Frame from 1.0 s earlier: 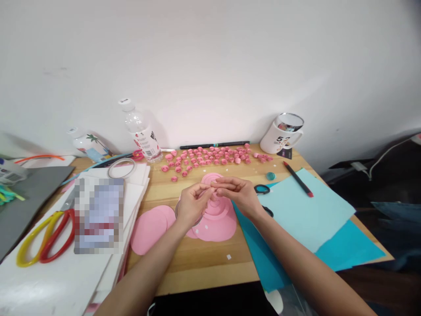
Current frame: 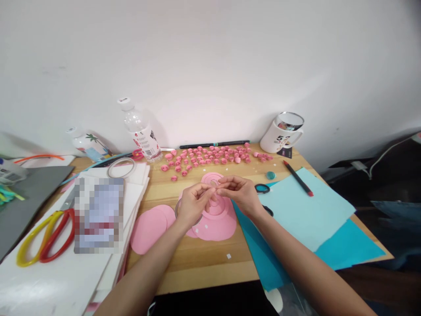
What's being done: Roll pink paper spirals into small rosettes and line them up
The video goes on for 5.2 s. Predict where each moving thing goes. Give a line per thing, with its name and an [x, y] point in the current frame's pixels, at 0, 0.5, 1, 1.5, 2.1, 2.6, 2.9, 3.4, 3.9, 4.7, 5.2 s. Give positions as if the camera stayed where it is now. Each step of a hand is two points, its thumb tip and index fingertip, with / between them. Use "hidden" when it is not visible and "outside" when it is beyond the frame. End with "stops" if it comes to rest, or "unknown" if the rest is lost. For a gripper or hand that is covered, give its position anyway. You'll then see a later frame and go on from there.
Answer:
left hand: [216, 190]/[215, 194] [219, 195]/[219, 207] [224, 204]/[220, 216] [217, 190]/[215, 202] [217, 190]/[219, 192] [216, 189]/[216, 190] [214, 188]/[216, 189] [214, 189]/[216, 190] stops
right hand: [218, 194]/[220, 183] [217, 205]/[217, 189] [216, 219]/[212, 195] [217, 196]/[211, 187] [219, 188]/[216, 187] [219, 187]/[218, 182] [220, 189]/[219, 183] [219, 190]/[220, 184] stops

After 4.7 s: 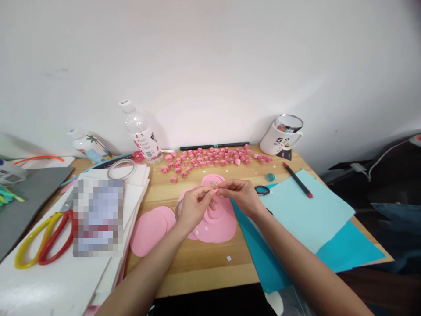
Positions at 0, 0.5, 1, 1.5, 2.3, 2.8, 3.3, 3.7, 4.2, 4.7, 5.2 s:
pink paper spiral strip: [214, 204] [215, 204] [213, 203] [214, 203] [214, 204] [212, 204] [212, 202] [211, 204] [211, 204] [210, 203] [225, 204]
left hand: [216, 192]/[218, 196] [216, 192]/[218, 194] [216, 191]/[216, 194] [214, 190]/[215, 195] [214, 190]/[215, 194] [215, 190]/[215, 196] [213, 190]/[215, 195] [216, 191]/[216, 197] [215, 190]/[216, 195] [214, 190]/[216, 192] [218, 198]/[223, 189]
right hand: [220, 191]/[219, 187] [219, 193]/[221, 189] [220, 192]/[220, 187] [221, 190]/[221, 188] [221, 190]/[221, 187] [222, 192]/[223, 188] [222, 189]/[220, 185] [221, 193]/[222, 189] [222, 190]/[222, 185] [223, 188]/[220, 183] [228, 189]/[232, 185]

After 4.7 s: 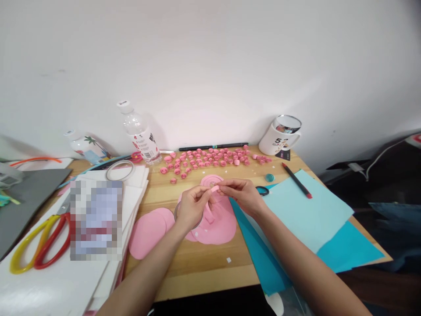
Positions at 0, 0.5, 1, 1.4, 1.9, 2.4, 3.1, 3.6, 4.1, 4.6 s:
pink paper spiral strip: [209, 205] [225, 205] [215, 200] stops
left hand: [214, 191]/[215, 193] [218, 199]/[223, 191] [213, 191]/[216, 192] stops
right hand: [222, 189]/[220, 184] [228, 190]/[231, 186] [224, 187]/[225, 184] stops

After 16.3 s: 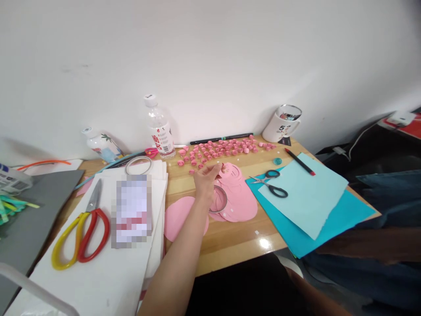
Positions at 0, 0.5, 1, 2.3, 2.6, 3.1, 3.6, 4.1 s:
pink paper spiral strip: [223, 172] [226, 174] [241, 177] stops
left hand: [223, 164]/[222, 167] [226, 167]/[225, 170] [242, 175]/[240, 178] [237, 172]/[235, 172] [240, 172]/[238, 173] stops

